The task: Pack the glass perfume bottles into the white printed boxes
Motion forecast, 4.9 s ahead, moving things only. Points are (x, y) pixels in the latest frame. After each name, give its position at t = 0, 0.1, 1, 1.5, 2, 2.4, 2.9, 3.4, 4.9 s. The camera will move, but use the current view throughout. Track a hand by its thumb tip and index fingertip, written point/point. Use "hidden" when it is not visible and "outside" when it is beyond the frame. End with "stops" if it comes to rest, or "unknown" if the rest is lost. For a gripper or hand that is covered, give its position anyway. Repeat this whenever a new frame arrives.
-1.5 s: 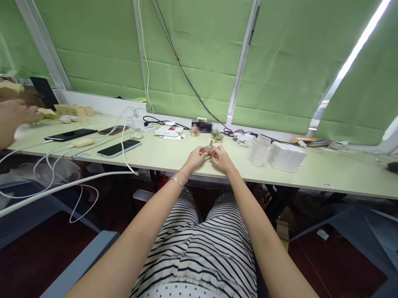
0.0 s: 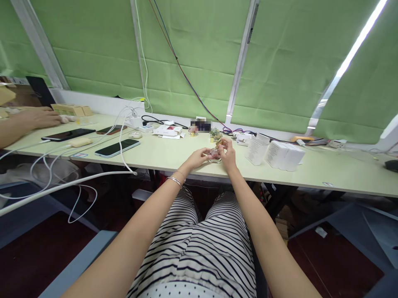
pink glass perfume bottle: (215, 154) (215, 154) (215, 152) (215, 152) (215, 152) (216, 152) (215, 151) (215, 153) (232, 142)
white box with printed text: (257, 150) (257, 150) (257, 150) (257, 150) (257, 150) (257, 150) (257, 150) (257, 149) (224, 153)
left hand: (213, 157)/(214, 153) (213, 157)/(214, 153) (212, 156)/(213, 152) (212, 156)/(213, 151) (212, 156)/(213, 151) (212, 156)/(213, 152) (214, 157)/(212, 153) (215, 158)/(210, 155) (227, 146)/(228, 139)
right hand: (220, 145)/(220, 140) (219, 146)/(219, 140) (212, 156)/(215, 138) (211, 156)/(215, 140) (212, 156)/(214, 141) (211, 155)/(214, 141) (212, 156)/(215, 139) (258, 150)/(276, 146) (227, 159)/(226, 151)

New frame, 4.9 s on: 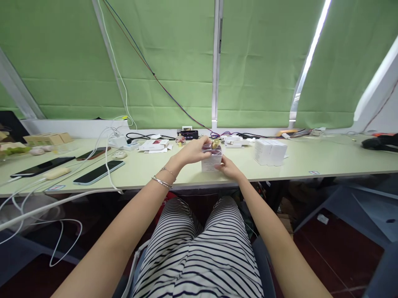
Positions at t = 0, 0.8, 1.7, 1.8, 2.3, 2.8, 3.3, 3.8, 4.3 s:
left hand: (210, 154)/(211, 147) (213, 154)/(218, 149) (210, 155)/(213, 154) (211, 156)/(213, 157) (211, 155)/(213, 154) (203, 155)/(210, 157) (209, 152)/(211, 147) (209, 151)/(210, 149) (208, 155)/(209, 152)
right hand: (214, 166)/(213, 158) (214, 167)/(212, 158) (214, 167)/(212, 158) (214, 167)/(212, 157) (214, 167)/(212, 157) (215, 166)/(212, 157) (214, 166)/(211, 158) (213, 166)/(211, 158) (215, 158)/(221, 147)

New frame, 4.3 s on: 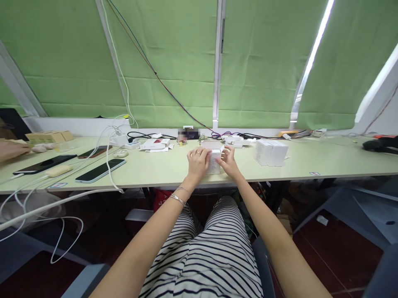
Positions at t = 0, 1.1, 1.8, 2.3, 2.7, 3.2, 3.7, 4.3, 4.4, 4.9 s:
white box with printed text: (213, 161) (213, 161) (212, 161) (211, 161) (211, 162) (212, 162) (211, 162) (211, 162) (211, 162) (253, 153)
left hand: (209, 155)/(211, 152) (209, 155)/(209, 148) (207, 157)/(206, 146) (206, 151)/(199, 141) (203, 148)/(197, 140) (204, 150)/(200, 141) (204, 152)/(203, 142) (203, 151)/(206, 147) (203, 151)/(207, 148) (201, 170)/(199, 163)
right hand: (216, 158)/(222, 147) (218, 156)/(216, 147) (217, 156)/(218, 142) (217, 156)/(216, 149) (219, 154)/(220, 154) (220, 150)/(217, 151) (220, 151)/(217, 152) (217, 156)/(216, 153) (215, 161)/(214, 152) (250, 155)/(252, 145)

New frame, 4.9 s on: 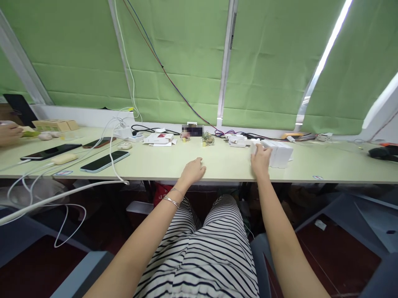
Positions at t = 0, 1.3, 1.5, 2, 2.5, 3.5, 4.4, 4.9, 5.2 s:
white box with yellow flower picture: hidden hidden hidden hidden (230, 140) (200, 149) (202, 151) (200, 150) (199, 149)
left hand: (204, 167)/(201, 160) (204, 167)/(203, 166) (208, 170)/(207, 167) (209, 172)/(208, 171) (207, 172)/(205, 172) (194, 147)/(195, 146) (199, 154)/(199, 144) (196, 154)/(197, 144) (196, 153)/(197, 144)
right hand: (253, 154)/(256, 144) (241, 159)/(245, 149) (235, 156)/(237, 146) (231, 150)/(231, 143) (231, 146)/(231, 139) (194, 153)/(191, 151) (214, 144)/(210, 145) (211, 150)/(208, 147) (209, 149)/(207, 146)

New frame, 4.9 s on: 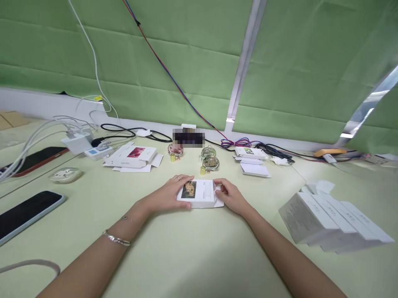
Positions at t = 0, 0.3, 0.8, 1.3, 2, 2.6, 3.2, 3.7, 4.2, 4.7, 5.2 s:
white box with yellow flower picture: (199, 192) (198, 191) (196, 192) (197, 192) (197, 193) (196, 193) (196, 194) (199, 193) (205, 209) (207, 214) (207, 213)
plain white cardboard insert: (256, 170) (256, 170) (256, 170) (256, 170) (256, 170) (256, 170) (256, 170) (256, 169) (255, 170) (254, 174) (237, 183)
left hand: (191, 206)/(194, 178) (191, 203)/(194, 177) (189, 205)/(193, 178) (190, 204)/(194, 179) (191, 205)/(195, 179) (191, 205)/(195, 179) (190, 206)/(195, 180) (192, 204)/(196, 179) (191, 224)/(203, 190) (191, 230)/(206, 197) (190, 230)/(206, 197)
right hand: (217, 191)/(212, 183) (215, 196)/(212, 181) (214, 206)/(215, 177) (213, 208)/(215, 190) (213, 208)/(214, 191) (213, 209)/(215, 194) (215, 197)/(216, 188) (244, 180)/(243, 166) (247, 176)/(253, 170) (245, 178)/(248, 175) (234, 187)/(234, 183)

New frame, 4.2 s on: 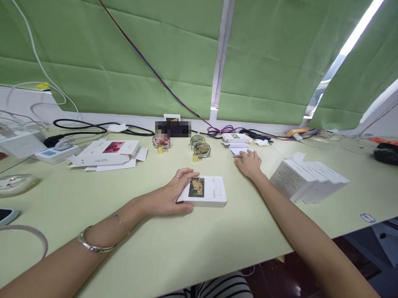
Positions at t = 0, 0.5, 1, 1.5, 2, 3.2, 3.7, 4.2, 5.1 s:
white box with yellow flower picture: (205, 190) (208, 194) (208, 194) (206, 196) (240, 156) (243, 162) stops
plain white cardboard insert: (243, 152) (242, 155) (230, 163) (219, 176) (219, 176) (199, 193) (201, 194) (198, 184) (199, 188)
left hand: (192, 208)/(199, 174) (194, 213)/(203, 180) (193, 214)/(203, 180) (192, 205)/(202, 174) (192, 189)/(195, 170) (195, 202)/(191, 175) (197, 221)/(200, 180) (196, 199)/(193, 177) (195, 202)/(196, 172)
right hand: (236, 159)/(240, 153) (235, 161)/(237, 158) (227, 169)/(226, 167) (211, 218)/(199, 174) (238, 164)/(238, 146) (211, 179)/(205, 170) (214, 174)/(207, 170) (214, 173)/(207, 167) (214, 173)/(208, 167)

